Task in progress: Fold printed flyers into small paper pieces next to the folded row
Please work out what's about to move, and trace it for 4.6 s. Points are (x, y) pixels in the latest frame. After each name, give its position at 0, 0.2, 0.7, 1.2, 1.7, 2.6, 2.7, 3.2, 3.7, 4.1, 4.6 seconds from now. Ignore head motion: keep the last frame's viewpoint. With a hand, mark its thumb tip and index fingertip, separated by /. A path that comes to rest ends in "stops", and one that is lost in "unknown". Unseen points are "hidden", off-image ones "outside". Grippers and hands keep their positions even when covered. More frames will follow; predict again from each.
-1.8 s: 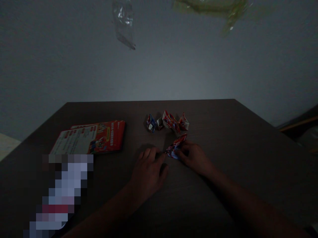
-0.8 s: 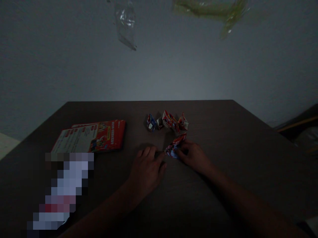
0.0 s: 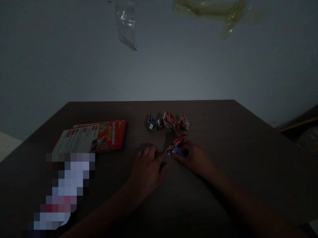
folded colorful printed flyer: (176, 147) (176, 147) (177, 149) (179, 151) (179, 158) (175, 165) (174, 165) (173, 166) stops
left hand: (166, 164)/(167, 154) (166, 164)/(166, 154) (165, 164)/(166, 154) (165, 164)/(167, 154) (165, 162)/(166, 156) (165, 161)/(162, 153) (165, 161)/(163, 153) (163, 160)/(162, 153) (163, 160)/(167, 153) (164, 160)/(169, 154) (170, 171)/(174, 161)
right hand: (174, 155)/(179, 153) (179, 157)/(184, 156) (188, 161)/(191, 160) (188, 151)/(188, 149) (184, 146)/(184, 142) (182, 148)/(183, 152) (182, 149)/(184, 153) (181, 155)/(184, 159) (181, 155)/(186, 158) (181, 158)/(187, 160) (182, 173)/(173, 168)

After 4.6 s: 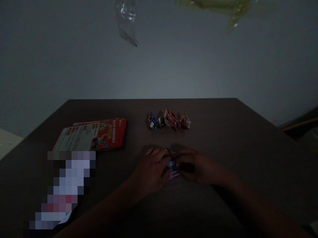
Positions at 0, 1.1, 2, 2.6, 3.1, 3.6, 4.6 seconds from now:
left hand: (171, 170)/(175, 161) (174, 175)/(176, 161) (176, 175)/(175, 163) (168, 171)/(170, 167) (169, 170)/(172, 157) (168, 172)/(169, 171) (169, 167)/(170, 167)
right hand: (183, 173)/(174, 168) (183, 175)/(174, 168) (182, 173)/(175, 168) (183, 171)/(176, 167) (180, 170)/(169, 160) (181, 171)/(176, 169) (177, 167)/(177, 167)

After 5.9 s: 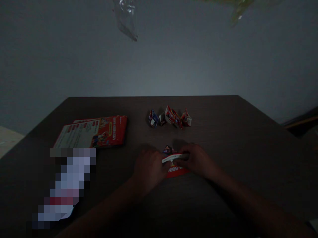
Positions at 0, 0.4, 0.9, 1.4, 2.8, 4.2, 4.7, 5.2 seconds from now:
folded colorful printed flyer: (172, 163) (172, 163) (172, 164) (172, 164) (171, 164) (174, 154) stops
left hand: (169, 163)/(163, 163) (166, 163)/(159, 165) (164, 165)/(156, 166) (159, 167)/(151, 165) (153, 168)/(150, 167) (172, 168)/(172, 157) (167, 159)/(169, 158) (169, 158)/(170, 156)
right hand: (177, 162)/(177, 157) (176, 161)/(177, 156) (179, 162)/(180, 155) (182, 160)/(184, 155) (188, 158)/(187, 157) (187, 152)/(187, 145) (187, 157)/(181, 147) (190, 162)/(180, 150)

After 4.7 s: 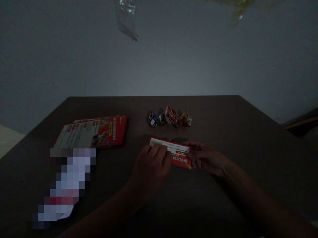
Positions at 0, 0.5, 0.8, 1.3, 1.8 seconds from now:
folded colorful printed flyer: (171, 152) (173, 153) (171, 151) (178, 159) (181, 163)
left hand: (168, 158)/(169, 157) (170, 156)/(171, 154) (168, 155)/(169, 153) (172, 160)/(175, 157) (175, 163)/(178, 160)
right hand: (188, 156)/(182, 146) (190, 160)/(181, 148) (195, 169)/(181, 151) (184, 155)/(182, 137) (188, 159)/(180, 153)

